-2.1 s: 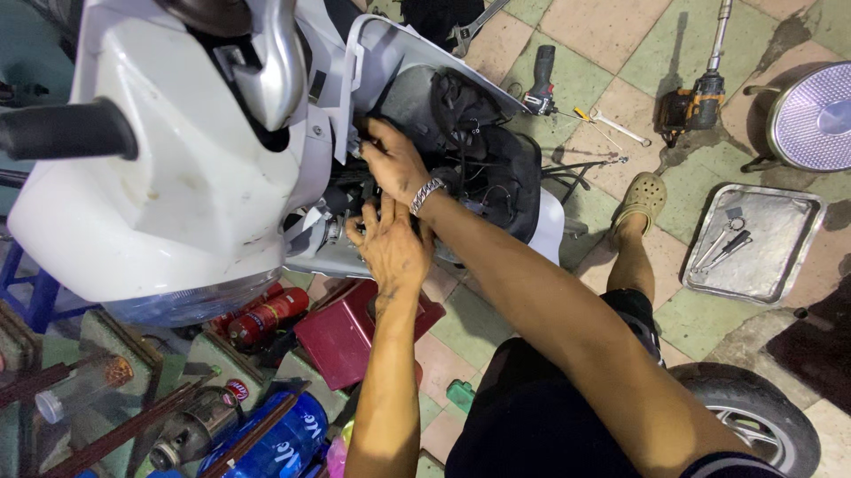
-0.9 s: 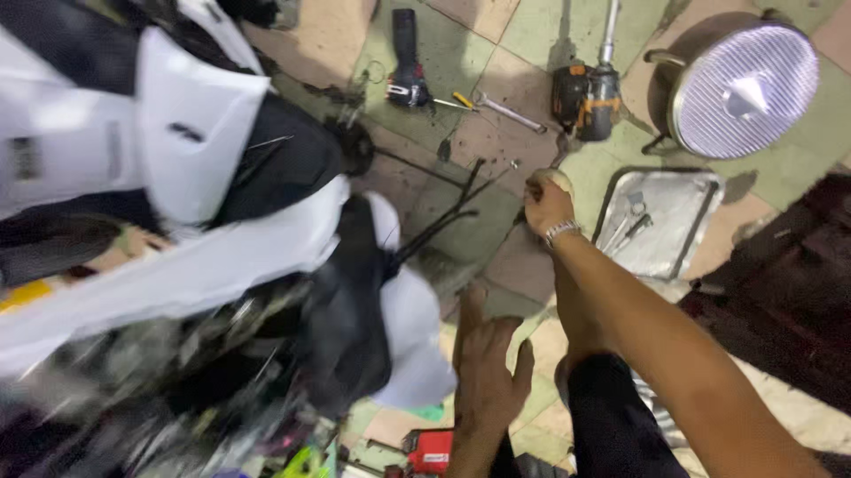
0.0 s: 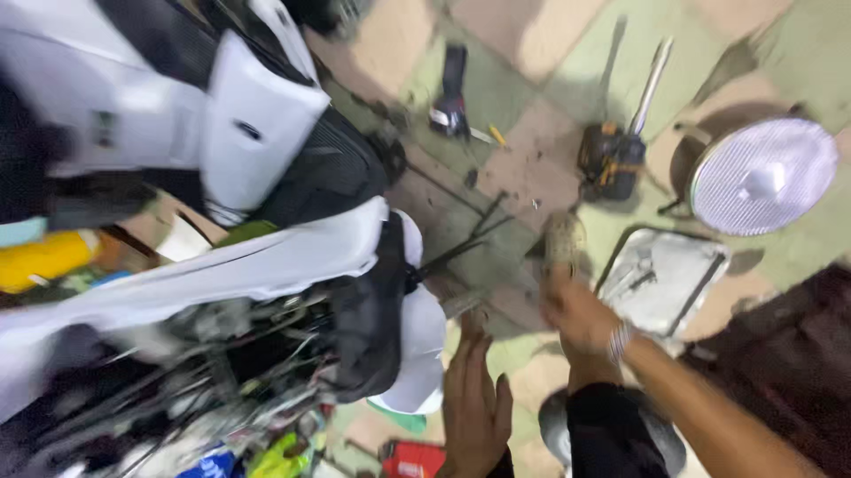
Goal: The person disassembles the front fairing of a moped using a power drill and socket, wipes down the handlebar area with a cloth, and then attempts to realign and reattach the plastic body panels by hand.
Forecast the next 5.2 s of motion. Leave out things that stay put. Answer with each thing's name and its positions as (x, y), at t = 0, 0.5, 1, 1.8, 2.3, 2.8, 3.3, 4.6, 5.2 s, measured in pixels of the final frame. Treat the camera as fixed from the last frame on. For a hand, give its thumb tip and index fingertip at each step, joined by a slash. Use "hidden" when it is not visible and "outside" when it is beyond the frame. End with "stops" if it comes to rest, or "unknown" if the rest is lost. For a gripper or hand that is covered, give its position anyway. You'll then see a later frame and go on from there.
silver combination wrench: (509, 248) outside outside outside (213, 368) (125, 383) (82, 377) (176, 361) (516, 236)
black and orange cordless impact drill: (613, 159) (613, 159) (613, 159) (613, 159) (613, 159) (613, 159) (613, 159) (613, 159) (664, 229)
left hand: (507, 381)/(488, 342) outside outside outside outside outside outside (201, 383)/(252, 335) (520, 294)/(529, 289)
right hand: (543, 308)/(550, 306) outside outside outside (271, 392)/(256, 357) (169, 385)/(176, 370) (129, 369)/(138, 362) (581, 221)/(636, 194) (659, 260)/(700, 219)

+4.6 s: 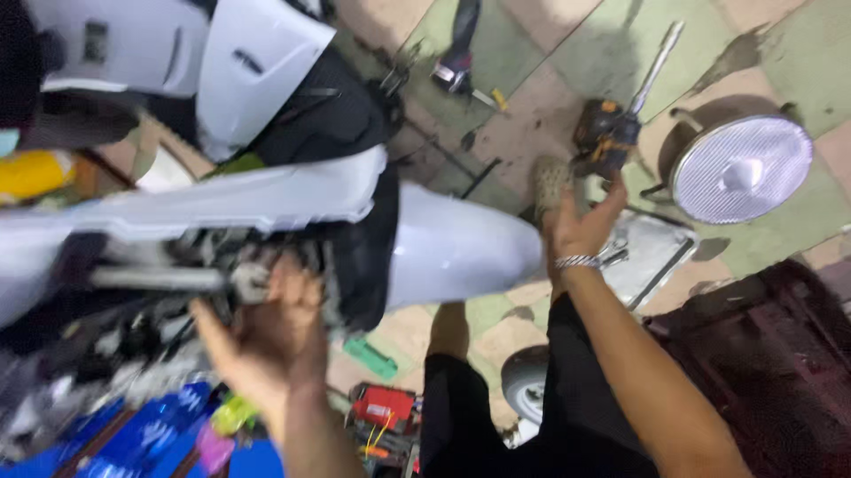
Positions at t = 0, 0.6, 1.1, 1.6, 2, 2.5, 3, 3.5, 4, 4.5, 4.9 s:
silver combination wrench: (173, 279) (501, 197) (614, 384) outside outside (363, 453) (412, 434) (393, 423) (390, 416) (388, 411) (306, 411)
black and orange cordless impact drill: (608, 135) (637, 204) outside outside outside (175, 467) outside outside outside (155, 461) (136, 456)
left hand: (196, 303)/(245, 264) (499, 251)/(507, 248) outside outside outside (161, 474)/(151, 462) outside/(139, 474) outside outside/(155, 469) (147, 463)/(157, 447) (130, 456)/(130, 445)
right hand: (564, 190)/(618, 170) (628, 233)/(670, 199) outside/(573, 436) outside outside (364, 465)/(411, 475) (412, 448)/(447, 459) (394, 441)/(432, 453) (387, 437)/(430, 446) (388, 435)/(435, 441) (322, 453)/(341, 406)

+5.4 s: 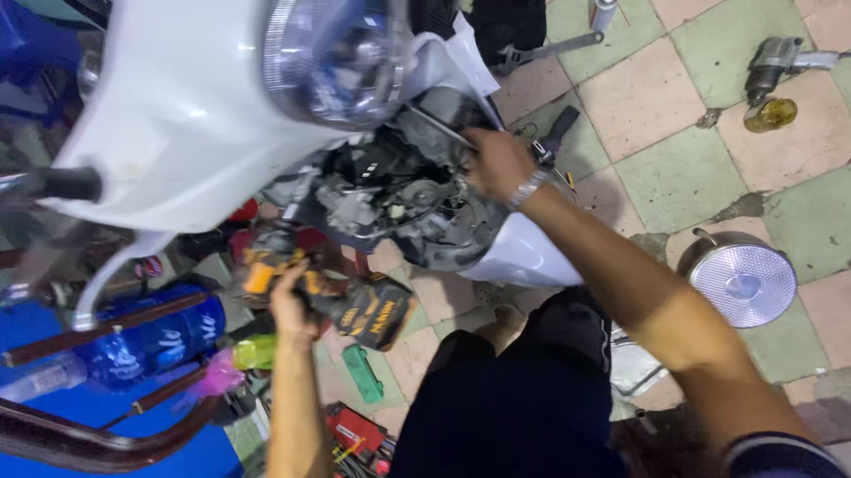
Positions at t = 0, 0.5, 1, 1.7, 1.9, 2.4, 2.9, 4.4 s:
silver combination wrench: (445, 130) (394, 129) (407, 127) (424, 125) (429, 124) (427, 127) (433, 130) (441, 137)
black and orange cordless impact drill: (295, 276) (282, 282) (279, 284) (304, 277) (305, 280) (304, 279) (305, 280) (332, 280)
left hand: (302, 262)/(314, 265) (295, 269)/(314, 267) (292, 269)/(311, 267) (301, 263)/(314, 260) (304, 263)/(318, 266) (301, 261)/(315, 268) (298, 258)/(312, 266) (318, 267)/(337, 259)
right hand: (468, 155)/(468, 147) (437, 156)/(420, 133) (415, 127)/(409, 127) (415, 126)/(415, 121) (412, 127)/(415, 124) (415, 129)/(412, 123) (416, 133)/(416, 128) (438, 157)/(445, 151)

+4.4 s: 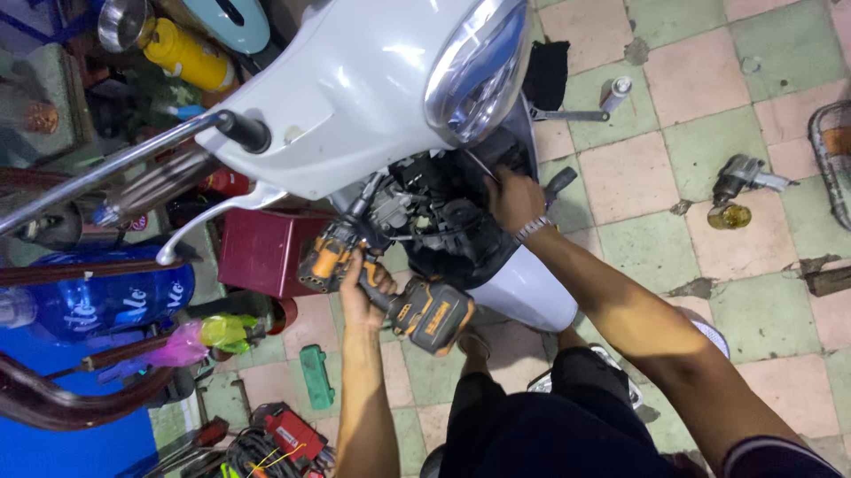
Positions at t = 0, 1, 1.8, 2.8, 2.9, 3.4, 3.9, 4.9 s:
silver combination wrench: (481, 166) (597, 302) hidden (606, 184) (606, 184) hidden hidden hidden
black and orange cordless impact drill: (354, 270) (447, 366) (658, 234) (650, 239) stops
green cleaning cloth: hidden hidden (422, 154) (422, 154) hidden hidden hidden (266, 299)
white moped handlebar with headlight: (372, 86) (372, 86) (372, 86) (372, 86) (348, 66) (418, 92) (426, 55) (313, 48)
left hand: (353, 253)/(371, 251) (461, 388)/(461, 373) (596, 273)/(586, 262) (398, 323)/(396, 312) (319, 294)/(312, 289) (298, 201)/(299, 203) (353, 134)/(357, 140) (178, 187)/(205, 192)
right hand: (484, 183)/(490, 179) (548, 301)/(516, 310) (651, 242)/(677, 235) (585, 215)/(596, 191) (565, 205)/(574, 188) (517, 305)/(540, 291) (429, 315)/(450, 307) (329, 327)/(368, 308)

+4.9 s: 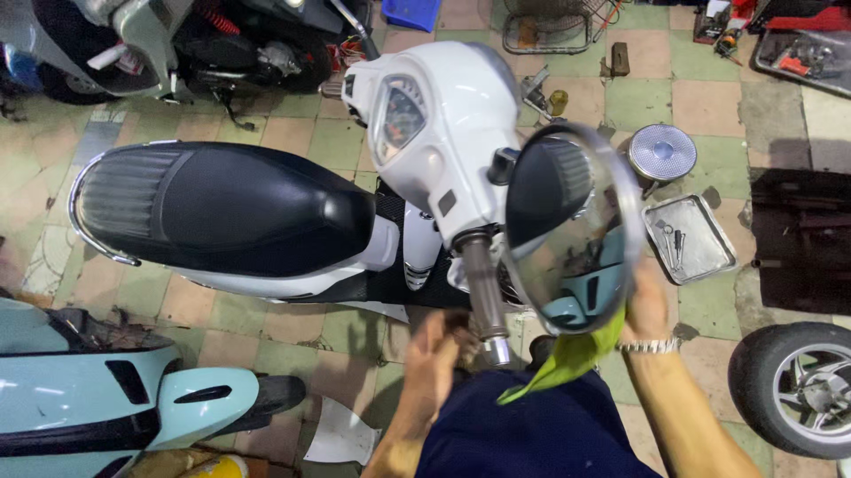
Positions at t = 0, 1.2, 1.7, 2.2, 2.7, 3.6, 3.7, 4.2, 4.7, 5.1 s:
green cleaning cloth: (569, 358) (503, 148) (502, 198) (516, 213) (477, 140) (465, 122) (465, 125) (488, 98) (503, 127) (505, 154)
white moped handlebar with headlight: (445, 133) (455, 124) (454, 112) (466, 115) (445, 129) (444, 142) (445, 139) (453, 154) (442, 184) (424, 220)
left hand: (464, 331)/(473, 318) (493, 289)/(444, 272) (480, 305)/(436, 286) (498, 285)/(447, 269) (429, 334)/(402, 334) (495, 106)/(429, 111) (501, 86)/(423, 104) (451, 160)/(388, 179) (554, 94)/(524, 74) (526, 102)/(503, 90)
right hand: (630, 258)/(615, 232) (522, 151)/(517, 106) (515, 133)/(507, 139) (500, 149)/(486, 171) (502, 138)/(480, 106) (498, 66)/(477, 51) (492, 62)/(470, 53) (517, 48)/(500, 16) (570, 81)/(545, 70) (517, 13)/outside

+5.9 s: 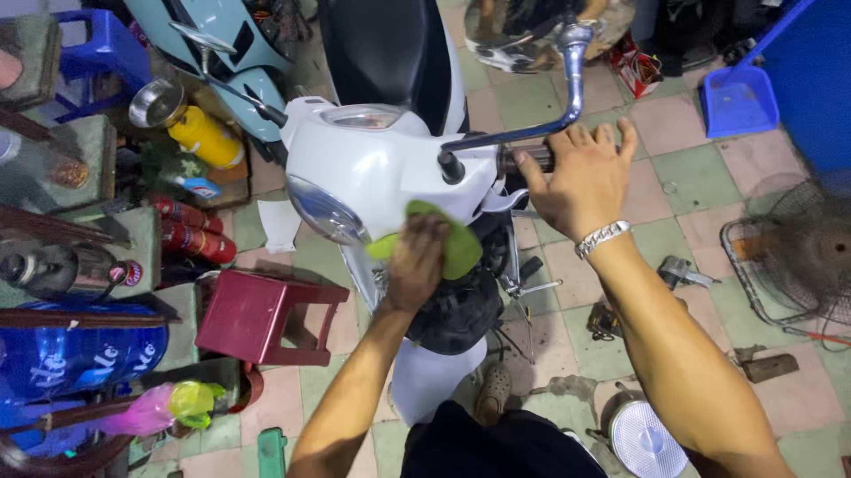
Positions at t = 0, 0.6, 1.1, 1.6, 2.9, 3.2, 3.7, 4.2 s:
green cleaning cloth: (436, 242) (418, 221) (479, 251) (498, 241) (446, 283) (339, 327) (348, 277) (303, 302)
white moped handlebar with headlight: (379, 166) (359, 172) (376, 175) (378, 182) (400, 174) (426, 154) (431, 174) (397, 173)
left hand: (437, 241)/(439, 216) (453, 215)/(417, 182) (493, 236)/(455, 201) (514, 211)/(481, 169) (448, 291)/(423, 257) (389, 286)/(367, 258) (382, 256)/(379, 229) (315, 293)/(334, 260)
right hand: (520, 156)/(550, 146) (533, 168)/(557, 159) (549, 172)/(575, 159) (547, 167)/(567, 171) (573, 151)/(589, 143) (572, 90)/(574, 82) (562, 256)/(586, 243) (441, 286)/(455, 273)

